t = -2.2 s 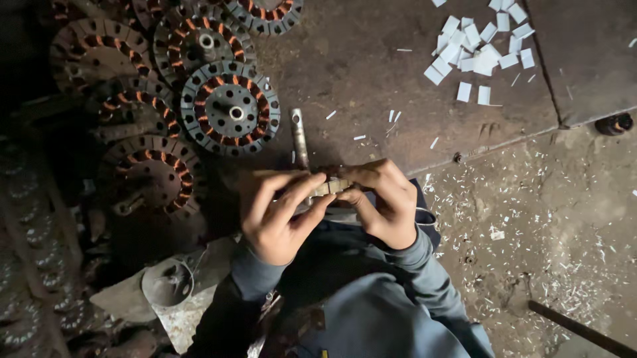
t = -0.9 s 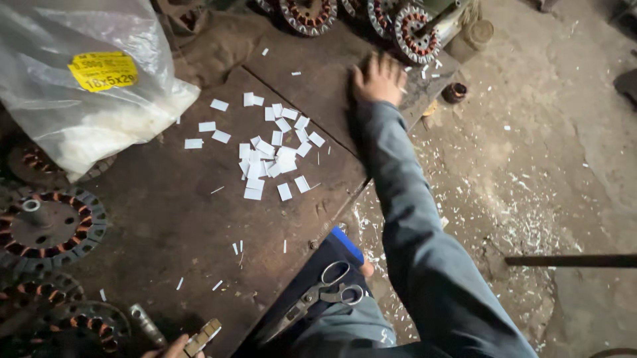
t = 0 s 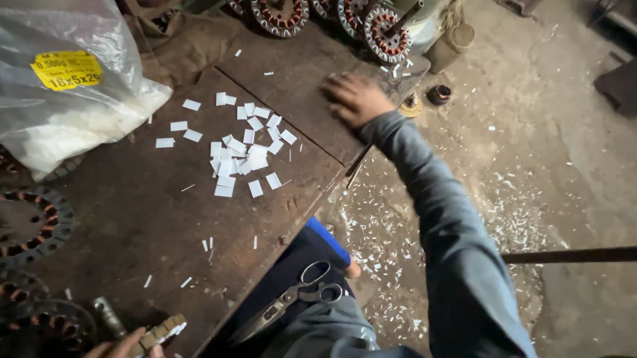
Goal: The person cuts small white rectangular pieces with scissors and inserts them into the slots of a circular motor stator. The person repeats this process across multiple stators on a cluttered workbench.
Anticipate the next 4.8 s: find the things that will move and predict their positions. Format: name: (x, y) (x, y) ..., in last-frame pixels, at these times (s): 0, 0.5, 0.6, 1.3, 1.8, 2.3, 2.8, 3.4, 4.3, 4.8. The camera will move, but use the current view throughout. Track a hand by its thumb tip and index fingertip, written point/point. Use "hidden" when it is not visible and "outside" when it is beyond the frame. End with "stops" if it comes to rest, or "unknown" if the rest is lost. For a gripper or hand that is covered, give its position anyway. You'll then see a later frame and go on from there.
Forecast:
copper-wound stator with white slot inserts: (157, 335) (160, 337) (168, 339) (169, 346) (219, 348) (300, 267) (312, 34) (295, 25) (280, 31) (280, 31)
grey copper-wound stator with shaft: (50, 333) (50, 333) (50, 333) (50, 333) (50, 333) (50, 333) (50, 333) (50, 333) (52, 357) (75, 334)
left hand: (161, 329)/(149, 321) (162, 331)/(148, 325) (162, 336)/(148, 330) (177, 341)/(162, 330) (230, 335)/(227, 321) (258, 303)/(268, 285) (211, 298)/(177, 290) (199, 315)/(177, 307) outside outside
right hand: (337, 111)/(329, 88) (420, 65)/(433, 52) (404, 70)/(412, 67) (300, 96)/(278, 93) (365, 243)/(354, 221) (329, 229)/(321, 228) (318, 10)/(328, 22) (295, 18)/(304, 10) (328, 128)/(327, 119) (331, 126)/(332, 120)

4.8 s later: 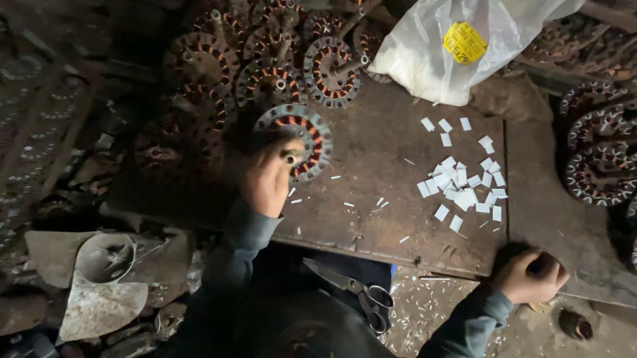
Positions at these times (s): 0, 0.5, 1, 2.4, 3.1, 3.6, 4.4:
grey copper-wound stator with shaft: (294, 142) (349, 151) (350, 148) (359, 115) stops
olive copper-wound stator with shaft: (271, 89) (271, 89) (271, 89) (284, 89) (312, 162) (366, 226) (369, 198)
left hand: (286, 158)/(295, 144) (344, 161)/(358, 150) (351, 157)/(358, 140) (312, 96)/(289, 76) (290, 140)/(298, 134) (349, 190)/(357, 198) (370, 194)/(366, 175)
right hand: (534, 261)/(540, 259) (535, 261)/(544, 259) (537, 260)/(544, 256) (539, 259)/(549, 250) (537, 254)/(549, 249) (456, 265)/(459, 253) (368, 328)/(374, 307)

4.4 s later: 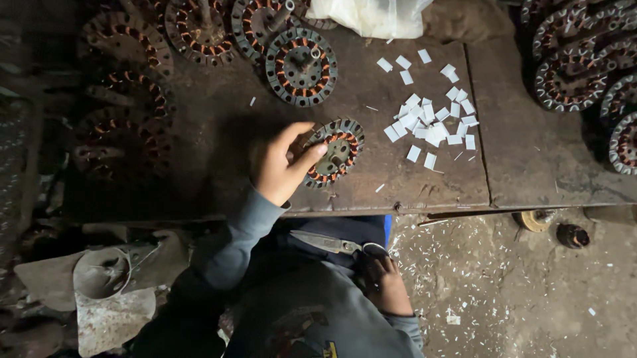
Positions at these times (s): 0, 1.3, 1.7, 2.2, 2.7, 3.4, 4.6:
large metal scissors: (348, 247) (358, 264) (381, 295) (419, 265) (405, 241) (408, 261) (336, 255)
small white rectangular piece: (414, 153) (414, 153) (420, 155) (418, 191) (415, 215) (414, 243) (349, 218)
left hand: (324, 147)/(316, 129) (333, 145)/(324, 120) (423, 163)/(441, 150) (431, 200)/(435, 193) (409, 217)/(417, 203) (411, 250)/(423, 240) (337, 219)/(338, 216)
right hand: (365, 279)/(368, 259) (372, 293)/(381, 270) (391, 322)/(392, 313) (406, 287)/(405, 274) (375, 263)/(395, 258) (381, 288)/(393, 284) (351, 220)/(354, 213)

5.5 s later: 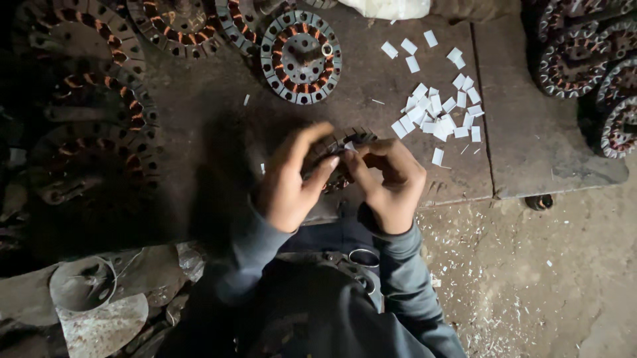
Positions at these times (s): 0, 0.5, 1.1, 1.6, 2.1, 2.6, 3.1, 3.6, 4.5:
olive copper-wound stator with shaft: (338, 159) (361, 187) (363, 188) (363, 192) (366, 190) (361, 205) (360, 205) (354, 171) (346, 168)
large metal scissors: (341, 261) (341, 261) (341, 261) (341, 261) (341, 261) (341, 261) (341, 261) (337, 266) (406, 291)
small white rectangular piece: (349, 147) (372, 193) (376, 196) (373, 203) (374, 200) (374, 204) (374, 205) (357, 150) (354, 146)
small white rectangular piece: (438, 156) (438, 156) (438, 156) (438, 156) (438, 156) (438, 156) (438, 156) (438, 156) (416, 199)
left hand: (332, 156)/(321, 123) (342, 201)/(359, 174) (344, 210)/(366, 188) (353, 210)/(363, 189) (359, 209)/(366, 190) (368, 217)/(364, 198) (364, 213)/(368, 192) (361, 166)/(360, 142) (423, 215)/(433, 210)
right hand: (351, 156)/(361, 152) (375, 202)/(383, 190) (380, 213)/(388, 202) (378, 215)/(385, 212) (378, 215)/(386, 206) (381, 215)/(394, 198) (378, 213)/(393, 193) (367, 292)/(364, 272) (413, 333)/(421, 325)

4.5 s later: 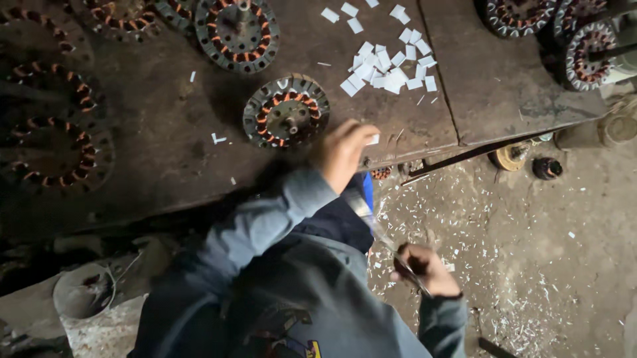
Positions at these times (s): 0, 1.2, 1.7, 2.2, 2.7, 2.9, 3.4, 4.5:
olive copper-wound stator with shaft: (287, 112) (287, 112) (287, 112) (287, 112) (287, 112) (287, 112) (277, 98) (307, 115)
large metal scissors: (380, 235) (357, 193) (342, 217) (308, 226) (309, 219) stops
small white rectangular piece: (284, 86) (284, 86) (284, 86) (284, 86) (284, 86) (284, 86) (283, 73) hidden
small white rectangular piece: (372, 139) (351, 165) (318, 150) (305, 172) (297, 159) (286, 156) (262, 96) (321, 122)
left hand: (367, 141)/(374, 131) (334, 167)/(340, 157) (308, 155)/(309, 141) (290, 174)/(292, 160) (280, 159)/(277, 158) (276, 159)/(266, 160) (234, 103)/(224, 89) (282, 129)/(293, 101)
right hand: (392, 274)/(402, 267) (328, 216)/(346, 204) (333, 234)/(347, 240) (327, 224)/(325, 201) (295, 158)/(291, 155) (278, 148)/(273, 146) (251, 95)/(250, 85) (312, 122)/(317, 116)

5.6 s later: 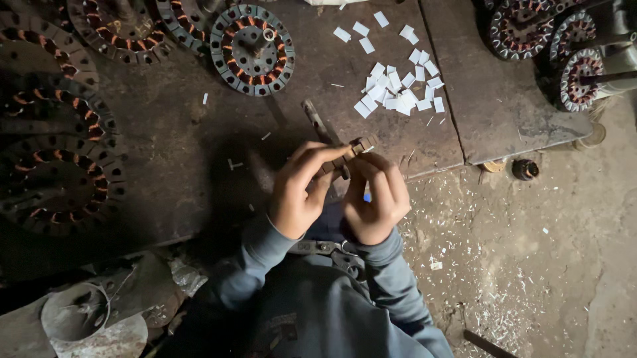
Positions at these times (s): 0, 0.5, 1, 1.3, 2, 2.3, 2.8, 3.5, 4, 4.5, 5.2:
olive copper-wound stator with shaft: (340, 158) (341, 171) (344, 180) (320, 153) (186, 89) stops
large metal scissors: (326, 248) (326, 248) (326, 248) (326, 248) (328, 253) (375, 277) (353, 221) (342, 224) (344, 220) (330, 259) (321, 268)
small white rectangular piece: (366, 150) (355, 167) (359, 175) hidden hidden hidden hidden hidden hidden hidden hidden
small white rectangular piece: (362, 109) (362, 109) (362, 109) (362, 109) (369, 108) (362, 132) (349, 177) (349, 180) (342, 182) (344, 208) (344, 211)
left hand: (329, 170)/(344, 146) (343, 178)/(339, 159) (347, 187)/(346, 165) (316, 145)/(318, 129) (394, 144)/(387, 114) (374, 203)/(366, 162) (349, 183)/(350, 171) (349, 185)/(350, 175) (348, 191)/(349, 182) (330, 222)/(330, 213) (336, 225)/(328, 224)
right hand: (359, 167)/(359, 159) (363, 174)/(365, 155) (364, 179)/(376, 167) (386, 211)/(380, 202) (353, 272)/(352, 258) (395, 307)/(395, 295) (339, 255)/(338, 244) (325, 246)/(327, 240) (329, 237)/(331, 229) (349, 279)/(341, 254) (347, 219)/(346, 214)

